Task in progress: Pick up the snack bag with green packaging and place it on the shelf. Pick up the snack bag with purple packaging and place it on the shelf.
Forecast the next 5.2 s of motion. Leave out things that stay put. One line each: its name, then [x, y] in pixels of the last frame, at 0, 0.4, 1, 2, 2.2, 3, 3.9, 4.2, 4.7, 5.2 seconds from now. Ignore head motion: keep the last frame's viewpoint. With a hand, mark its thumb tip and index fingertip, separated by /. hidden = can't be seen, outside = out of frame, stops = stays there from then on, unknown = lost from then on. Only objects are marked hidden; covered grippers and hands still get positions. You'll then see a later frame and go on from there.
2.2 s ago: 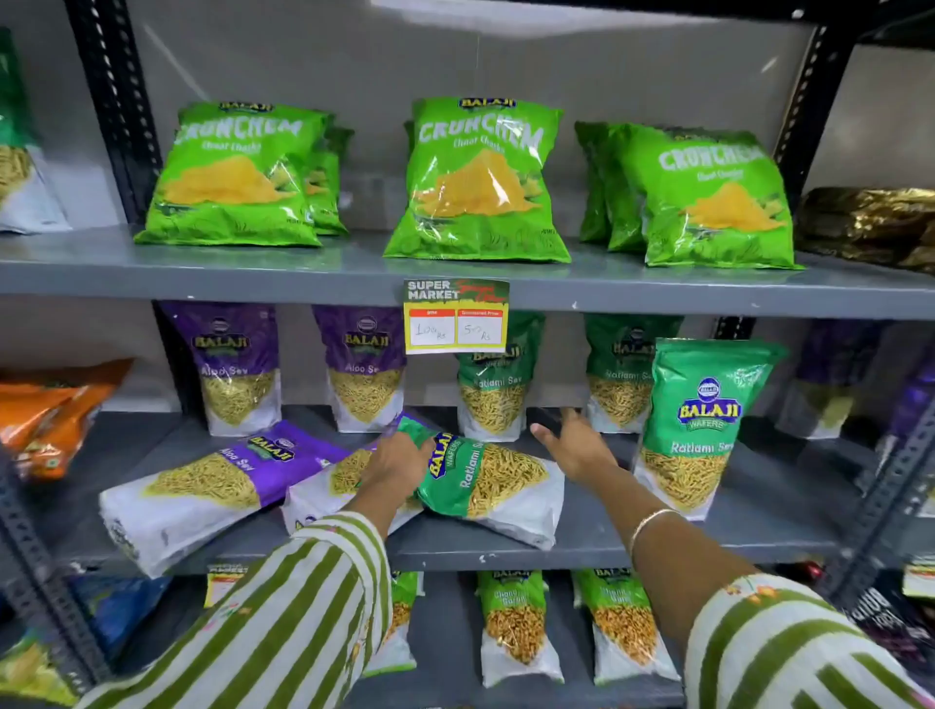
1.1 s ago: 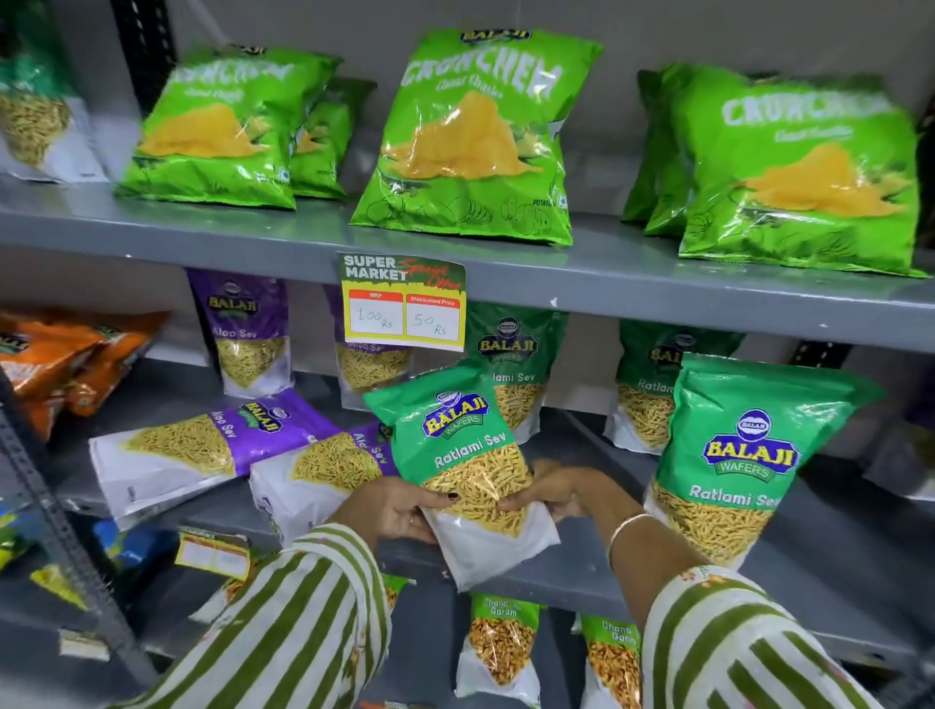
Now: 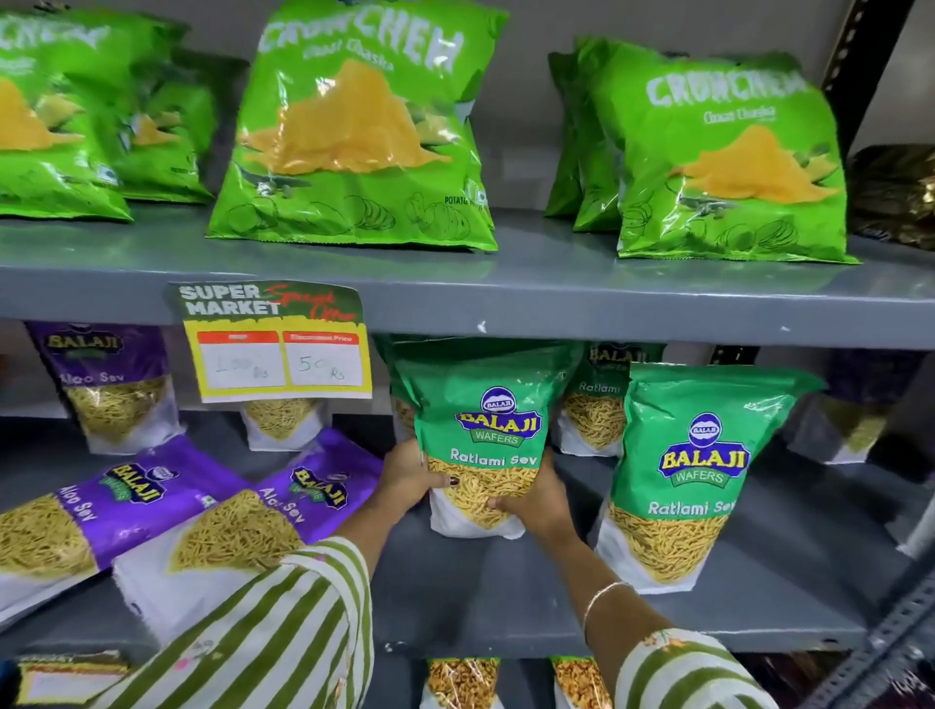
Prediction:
purple Aloo Sev snack bag: [248, 532] [248, 532] [278, 534] [219, 463] [225, 455] [311, 435] [288, 434] stops
purple Aloo Sev snack bag: [80, 523] [80, 523] [80, 523] [80, 523] [80, 523] [80, 523] [74, 542] [44, 532] [67, 460] [101, 441]
left hand: [446, 486]/[433, 455] [441, 504]/[425, 460] [207, 505]/[194, 508] [152, 571]/[164, 526] [174, 553]/[178, 506] [278, 515]/[268, 467] outside outside outside [14, 536]/[18, 482]
right hand: [493, 508]/[527, 456] [489, 516]/[526, 466] [305, 547]/[334, 580] [204, 571]/[266, 499] [219, 550]/[278, 482] [320, 515]/[372, 461] outside outside outside/[50, 509] [44, 534]/[129, 470]

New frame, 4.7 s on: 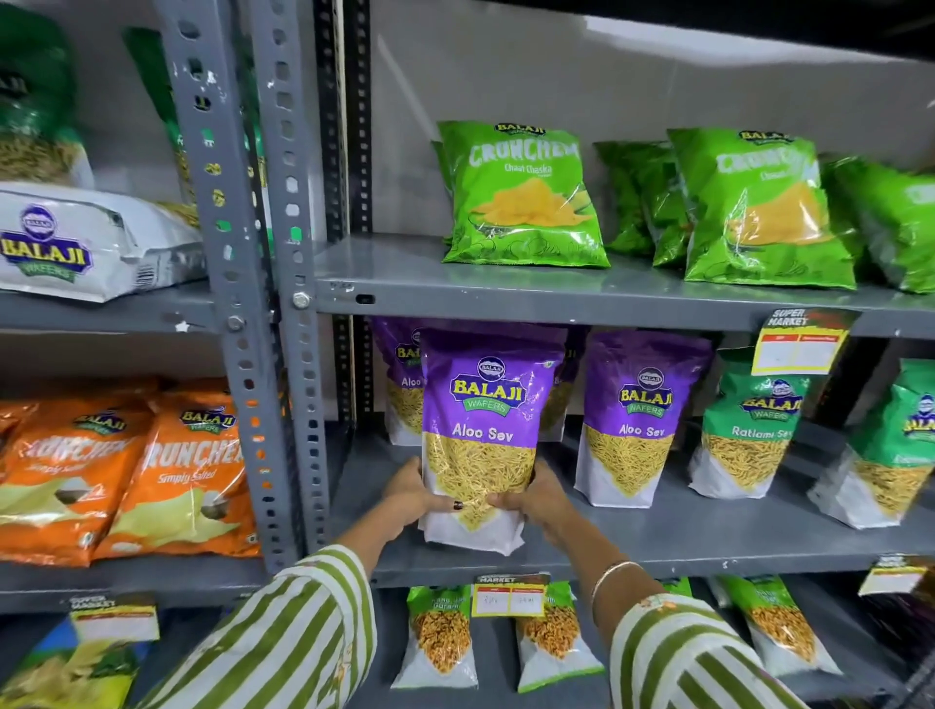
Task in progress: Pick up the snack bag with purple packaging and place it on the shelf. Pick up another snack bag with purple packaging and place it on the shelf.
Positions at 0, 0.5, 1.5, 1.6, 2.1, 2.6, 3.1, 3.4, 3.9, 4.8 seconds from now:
purple Aloo Sev snack bag: [637, 418] [637, 418] [637, 418] [637, 418] [637, 418] [637, 418] [637, 418] [637, 418] [637, 418] [592, 435]
purple Aloo Sev snack bag: [484, 437] [478, 426] [443, 432] [435, 434] [423, 435] [424, 436] [422, 438] [412, 439] stops
left hand: [457, 508]/[431, 476] [461, 492]/[431, 457] [430, 510]/[405, 484] [420, 515]/[394, 486] [413, 516]/[382, 490] [418, 523]/[381, 490] [406, 526]/[377, 499] [434, 522]/[382, 474] [613, 495]/[563, 455] [577, 509]/[530, 478]
right hand: [484, 505]/[507, 468] [487, 489]/[511, 446] [450, 513]/[473, 478] [435, 518]/[462, 480] [410, 349]/[420, 341] [437, 404]/[504, 371] [435, 522]/[456, 493] [471, 512]/[510, 478] [645, 482]/[665, 463] [599, 473]/[612, 444]

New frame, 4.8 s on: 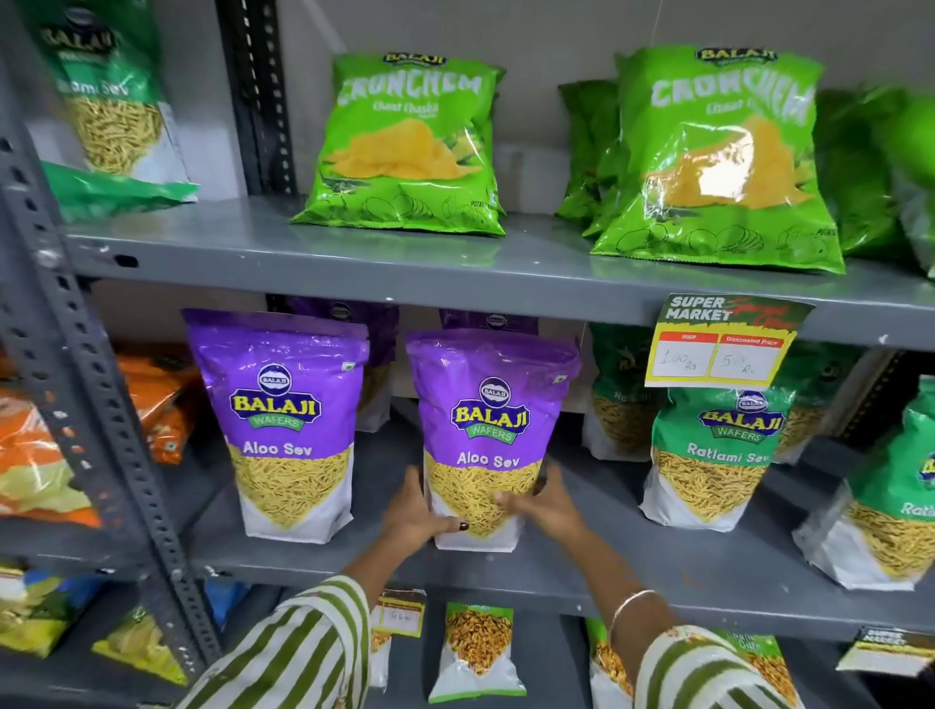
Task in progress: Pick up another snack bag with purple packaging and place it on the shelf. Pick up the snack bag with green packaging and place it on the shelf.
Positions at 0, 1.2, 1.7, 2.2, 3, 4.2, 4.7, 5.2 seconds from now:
green Ratlami Sev snack bag: [717, 441] [717, 441] [717, 441] [719, 437] [676, 444] [673, 468] [659, 462] [668, 460]
left hand: [469, 522]/[430, 479] [464, 531]/[433, 486] [468, 535]/[434, 486] [612, 552]/[576, 486] [673, 517]/[635, 485] [655, 544]/[611, 498] [660, 552]/[615, 510] [654, 527]/[592, 475]
right hand: [494, 485]/[530, 451] [497, 532]/[524, 501] [498, 535]/[531, 503] [665, 519]/[733, 496] [705, 525]/[711, 497] [722, 354]/[731, 349] [699, 564]/[707, 521] [701, 525]/[747, 470]

